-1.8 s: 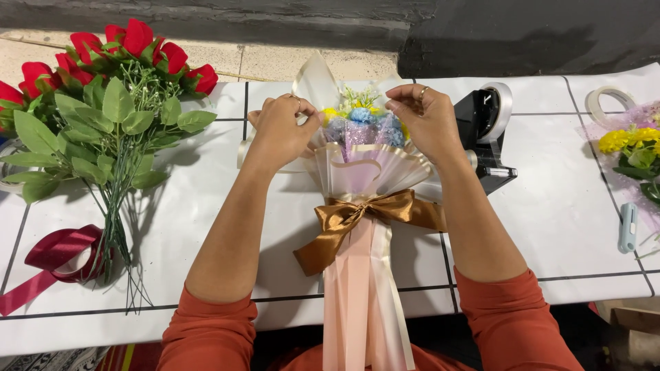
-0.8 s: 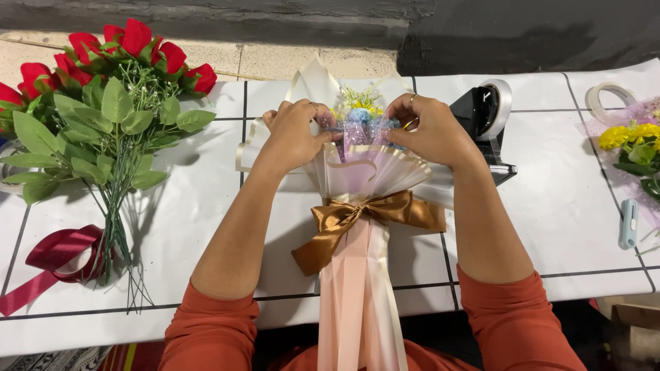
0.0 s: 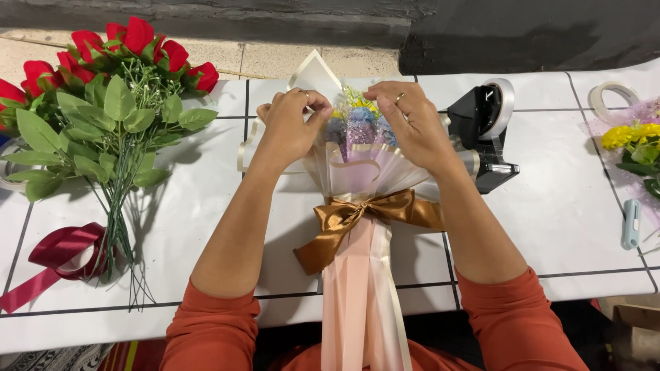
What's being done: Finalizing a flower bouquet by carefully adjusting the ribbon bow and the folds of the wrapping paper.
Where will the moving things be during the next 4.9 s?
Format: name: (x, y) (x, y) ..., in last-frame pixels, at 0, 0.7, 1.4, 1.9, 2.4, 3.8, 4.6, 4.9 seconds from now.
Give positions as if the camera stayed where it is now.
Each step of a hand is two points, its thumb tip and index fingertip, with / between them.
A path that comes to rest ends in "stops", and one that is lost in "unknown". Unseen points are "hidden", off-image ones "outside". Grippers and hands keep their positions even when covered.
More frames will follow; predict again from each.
left hand: (326, 112)/(331, 114) (357, 106)/(376, 109) (319, 91)/(324, 93) (322, 117)/(326, 112) (326, 128)/(330, 121) (307, 122)/(314, 115) (311, 121)/(316, 116) (303, 125)/(307, 121)
right hand: (381, 95)/(363, 97) (406, 102)/(396, 90) (418, 116)/(409, 108) (411, 128)/(404, 120) (409, 130)/(399, 118) (405, 129)/(393, 114) stops

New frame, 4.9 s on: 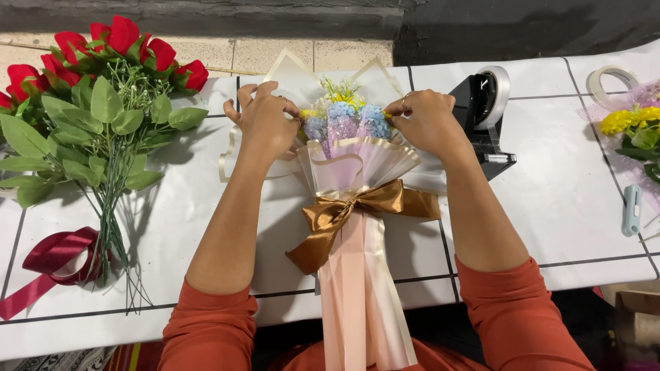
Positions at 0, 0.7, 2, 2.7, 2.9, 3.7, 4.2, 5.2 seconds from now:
left hand: (294, 121)/(298, 117) (339, 126)/(329, 127) (307, 111)/(302, 102) (305, 117)/(310, 117) (310, 107)/(311, 110) (309, 126)/(312, 121) (319, 150)/(313, 140) (357, 171)/(347, 170)
right hand: (395, 119)/(385, 110) (374, 117)/(369, 105) (377, 120)/(366, 103) (383, 118)/(380, 108) (379, 112)/(378, 103) (393, 124)/(392, 114) (388, 143)/(391, 125) (385, 142)/(391, 130)

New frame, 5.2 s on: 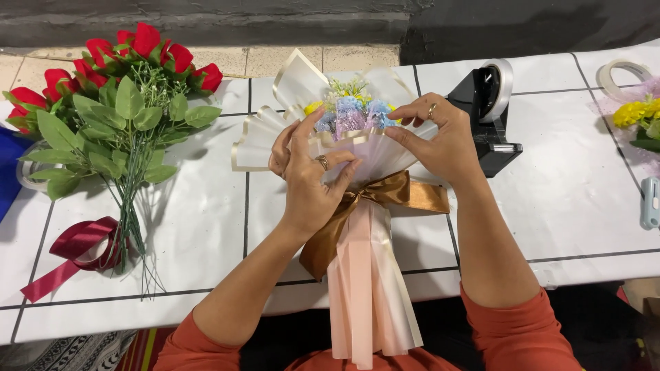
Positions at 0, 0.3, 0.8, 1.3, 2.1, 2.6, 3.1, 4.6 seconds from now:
left hand: (359, 157)/(350, 156) (354, 155)/(347, 157) (277, 126)/(281, 130) (313, 144)/(312, 141) (295, 141)/(294, 141) (301, 151)/(304, 151) (298, 157)/(300, 154) (279, 150)/(283, 152)
right hand: (387, 129)/(392, 117) (363, 149)/(370, 141) (364, 151)/(370, 141) (363, 153)/(369, 141) (422, 116)/(427, 111) (411, 159)/(419, 153) (408, 154)/(413, 150) (411, 150)/(416, 143)

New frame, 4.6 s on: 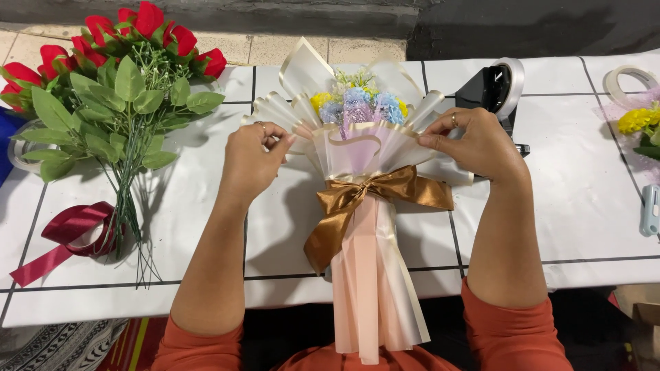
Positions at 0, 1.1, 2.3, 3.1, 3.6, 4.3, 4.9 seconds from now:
left hand: (285, 141)/(289, 143) (310, 141)/(304, 141) (300, 141)/(300, 144) (353, 147)/(330, 122) (348, 142)/(328, 123) (327, 165)/(313, 181) (337, 160)/(320, 174)
right hand: (420, 146)/(425, 139) (412, 141)/(416, 130) (401, 139)/(401, 133) (386, 124)/(394, 110) (360, 145)/(365, 142) (409, 146)/(411, 138) (391, 174)/(391, 171)

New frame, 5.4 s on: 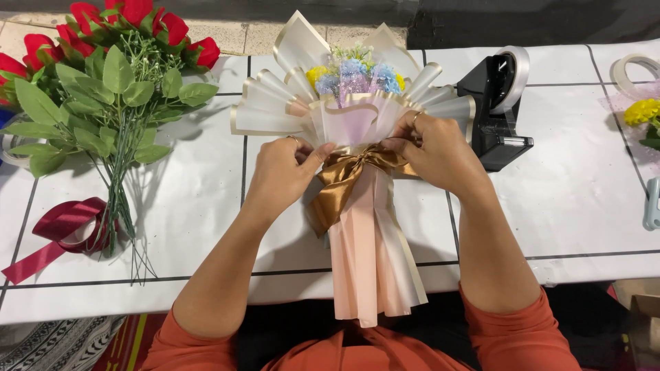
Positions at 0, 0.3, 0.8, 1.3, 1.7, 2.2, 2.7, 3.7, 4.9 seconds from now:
left hand: (329, 141)/(314, 159) (350, 157)/(337, 157) (336, 145)/(328, 150) (349, 157)/(334, 139) (345, 161)/(352, 145) (347, 157)/(329, 149) (351, 163)/(337, 140) (350, 153)/(331, 155) (351, 151)/(328, 155)
right hand: (390, 143)/(395, 144) (391, 144)/(394, 145) (385, 168)/(387, 167) (369, 175)/(379, 166) (374, 172)/(374, 163) (373, 175)/(369, 169) (371, 174)/(375, 166) (366, 174)/(366, 171) (374, 178)/(373, 178)

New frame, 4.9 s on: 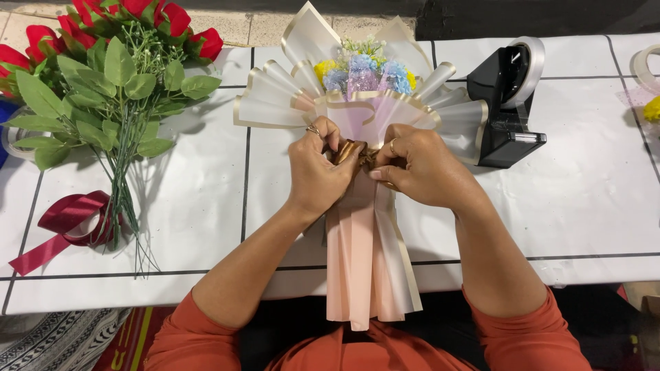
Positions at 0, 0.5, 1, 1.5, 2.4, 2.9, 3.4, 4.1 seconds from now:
left hand: (356, 146)/(333, 150) (336, 148)/(307, 122) (332, 147)/(327, 144) (373, 160)/(376, 152) (364, 164)/(371, 150) (372, 160)/(370, 155) (314, 123)/(308, 145) (341, 138)/(332, 139)
right hand: (379, 174)/(378, 174) (400, 181)/(402, 151) (411, 165)/(412, 157) (411, 159)/(417, 144) (390, 169)/(387, 164) (375, 194)/(374, 195) (407, 184)/(415, 183) (399, 189)/(392, 181)

